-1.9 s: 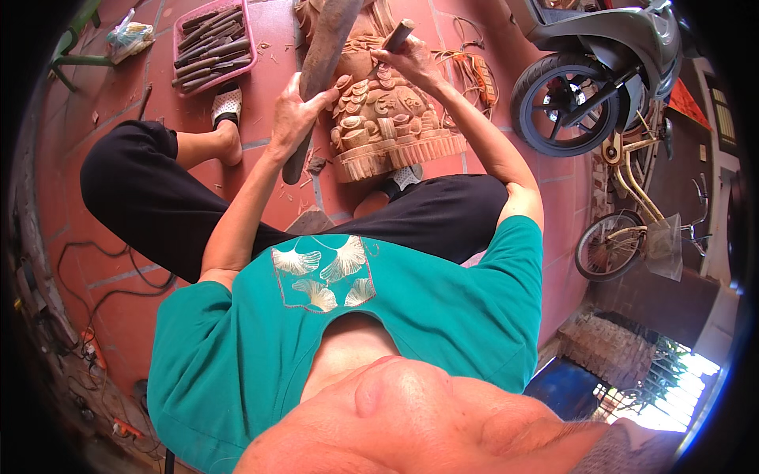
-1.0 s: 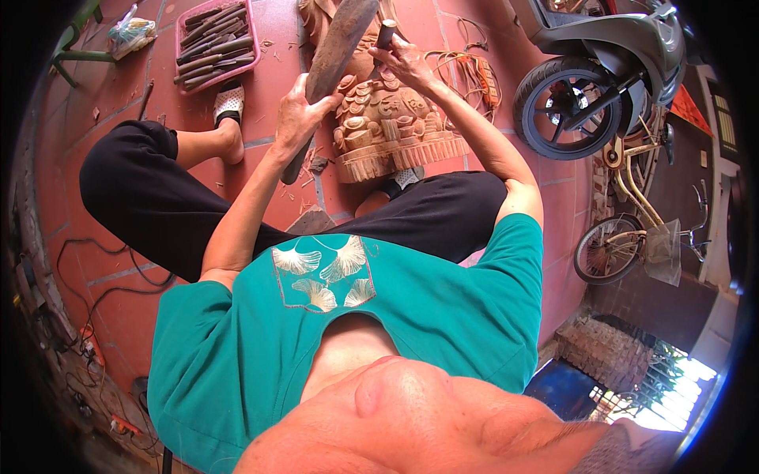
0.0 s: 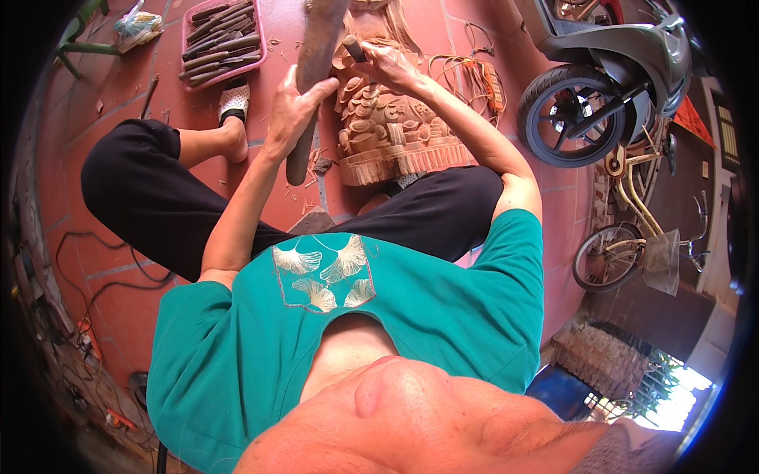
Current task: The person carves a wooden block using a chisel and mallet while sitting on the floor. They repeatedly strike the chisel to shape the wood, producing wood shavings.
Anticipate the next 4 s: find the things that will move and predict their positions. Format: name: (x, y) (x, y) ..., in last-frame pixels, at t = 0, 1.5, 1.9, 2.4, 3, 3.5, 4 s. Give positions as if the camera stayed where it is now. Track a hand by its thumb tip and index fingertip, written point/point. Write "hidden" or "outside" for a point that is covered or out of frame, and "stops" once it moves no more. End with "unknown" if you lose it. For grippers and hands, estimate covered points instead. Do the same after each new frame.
long wooden mallet: (313, 69) (294, 60) (301, 67) (314, 72) (319, 76) (324, 77) hidden
dark-handled chisel: (359, 57) (349, 58) (378, 44) (381, 48) (391, 65) (395, 79) (405, 72)
left hand: (335, 80)/(321, 72) (322, 73)/(307, 66) (325, 77)/(314, 77) (335, 87)/(323, 84) (339, 91)/(325, 84) (343, 95)/(327, 89) unknown
right hand: (352, 64)/(359, 58) (343, 70)/(351, 61) (366, 48)/(379, 40) (368, 48)/(376, 47) (378, 68)/(384, 64) (383, 81)/(384, 78) (391, 75)/(389, 70)

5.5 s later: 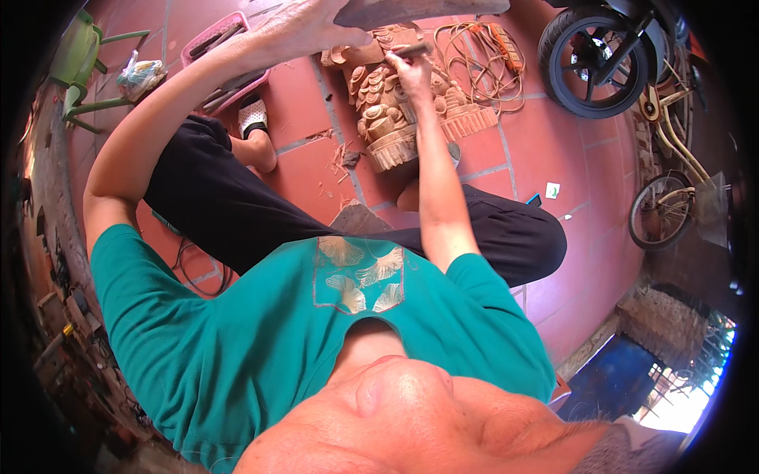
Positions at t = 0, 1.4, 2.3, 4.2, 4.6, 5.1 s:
long wooden mallet: (385, 9) (388, 47) (384, 28) (281, 33) (232, 62) (195, 82)
dark-handled chisel: (401, 53) (394, 64) (396, 61) (359, 48) (343, 56) (336, 41)
left hand: (362, 35)/outside (379, 63)/(416, 23) (383, 52)/(399, 6) (309, 34)/outside (291, 25)/outside outside
right hand: (386, 55)/(390, 50) (380, 58)/(392, 55) (381, 61)/(391, 58) (344, 60)/(350, 50) (337, 73)/(338, 59) (341, 58)/(346, 46)

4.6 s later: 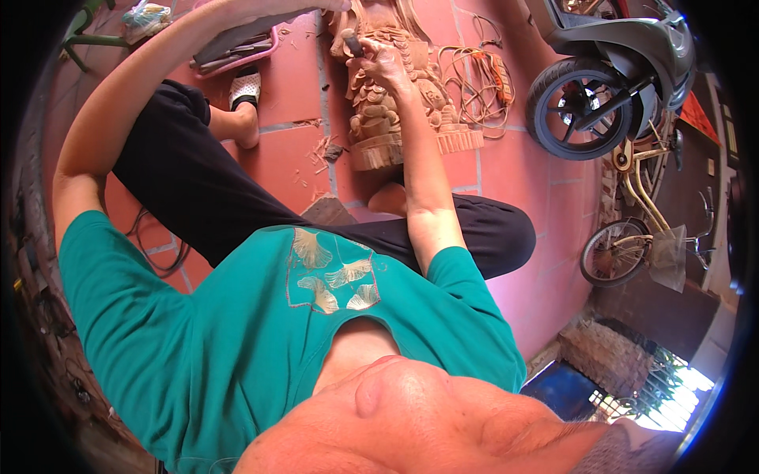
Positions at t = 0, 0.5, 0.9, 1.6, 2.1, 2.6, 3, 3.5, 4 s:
long wooden mallet: (267, 20) (238, 23) (301, 53) (326, 62) (319, 65) (312, 60) (315, 68) (310, 65) (313, 59)
dark-handled chisel: (358, 50) (356, 34) (360, 47) (355, 55) (355, 53) (350, 54) (346, 59) (346, 54) (365, 50)
left hand: (341, 4)/outside outside (328, 48)/(303, 14) (339, 81)/(309, 37) (336, 78)/(306, 37) (333, 69)/(302, 31) (334, 81)/(303, 46) (330, 77)/(303, 47) (335, 71)/(302, 34)
right hand: (348, 64)/(353, 51) (356, 51)/(362, 41) (357, 62)/(359, 53) (353, 67)/(350, 55) (357, 65)/(359, 55) (350, 69)/(351, 60) (344, 73)/(347, 65) (349, 67)/(346, 57) (362, 60)/(363, 52)

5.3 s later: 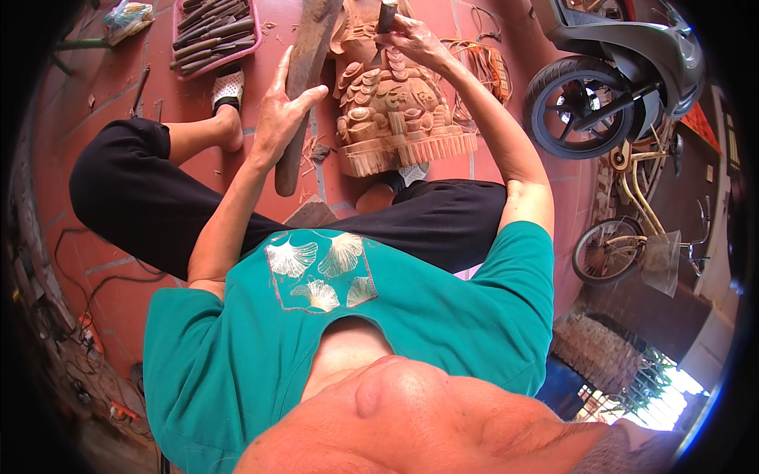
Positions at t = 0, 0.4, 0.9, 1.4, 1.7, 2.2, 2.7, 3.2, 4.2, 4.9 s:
long wooden mallet: (304, 71) (310, 72) (310, 74) (313, 71) (310, 72) (316, 73) (324, 75) (340, 82) (328, 77) (326, 77)
dark-handled chisel: (384, 32) (377, 37) (360, 43) (366, 41) (382, 39) (387, 48) (387, 55) (387, 60) (408, 43) (400, 47)
left hand: (326, 89)/(297, 49) (332, 93)/(299, 47) (327, 95)/(298, 49) (328, 93)/(303, 50) (331, 91)/(303, 49) (333, 93)/(308, 48) (341, 98)/(313, 50) (349, 111)/(330, 48) (341, 101)/(319, 49) (343, 101)/(318, 47)
right hand: (374, 39)/(375, 31) (368, 46)/(370, 33) (357, 54)/(359, 41) (361, 51)/(364, 39) (373, 49)/(377, 37) (378, 56)/(381, 45) (382, 67)/(387, 58) (380, 68)/(378, 57) (392, 46)/(399, 46) (385, 50)/(391, 48)

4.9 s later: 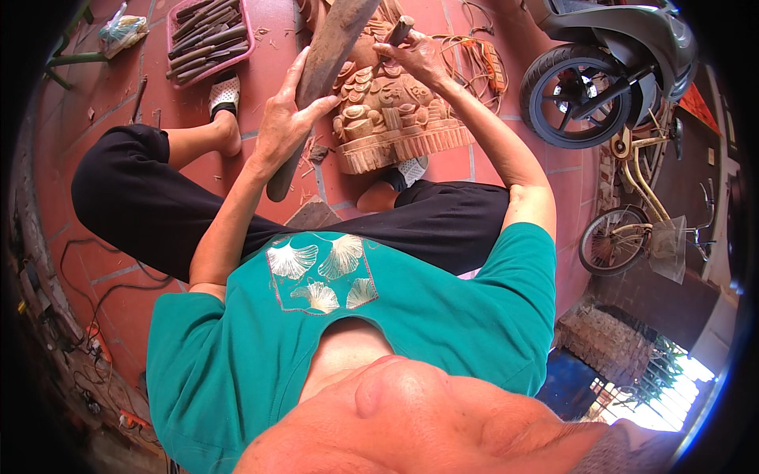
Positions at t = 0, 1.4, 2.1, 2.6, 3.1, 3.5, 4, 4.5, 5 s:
dark-handled chisel: (391, 44) (380, 44) (396, 34) (399, 27) (407, 23) (404, 33) (397, 31) (397, 34) (401, 45)
right hand: (376, 48)/(383, 45) (365, 52)/(376, 47) (378, 37)/(387, 36) (382, 32)/(392, 32) (391, 28)/(396, 29) (387, 38)/(397, 35) (385, 38)/(391, 33) (383, 44)/(388, 41) (387, 50)/(391, 45)

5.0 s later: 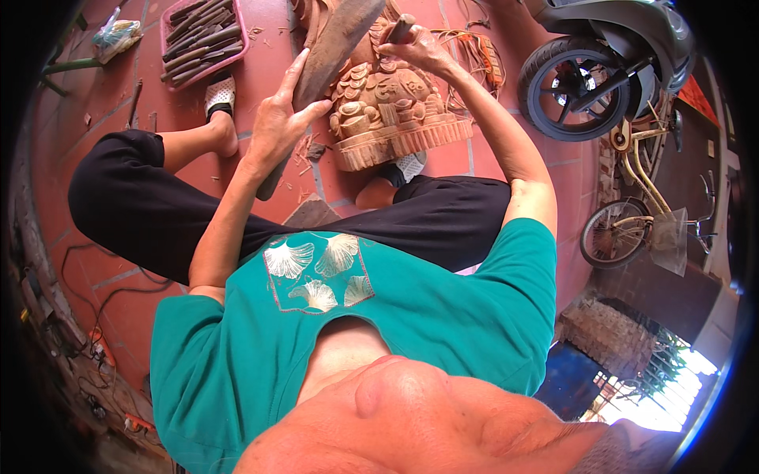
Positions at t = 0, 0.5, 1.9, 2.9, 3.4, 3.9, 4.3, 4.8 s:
dark-handled chisel: (394, 40) (393, 39) (400, 47) (386, 44) (381, 48) (379, 50) (375, 52) (358, 53)
left hand: (327, 103)/(302, 49) (322, 100)/(300, 49) (333, 104)/(307, 50) (331, 93)/(304, 50) (333, 96)/(313, 43) (336, 96)/(313, 39) (337, 94)/(313, 40) (333, 81)/(300, 32)
right hand: (381, 45)/(384, 41) (384, 47)/(384, 41) (395, 63)/(391, 51) (378, 53)/(378, 42) (372, 55)/(376, 44) (373, 61)/(376, 50) (369, 60)/(371, 50) (353, 64)/(352, 49)

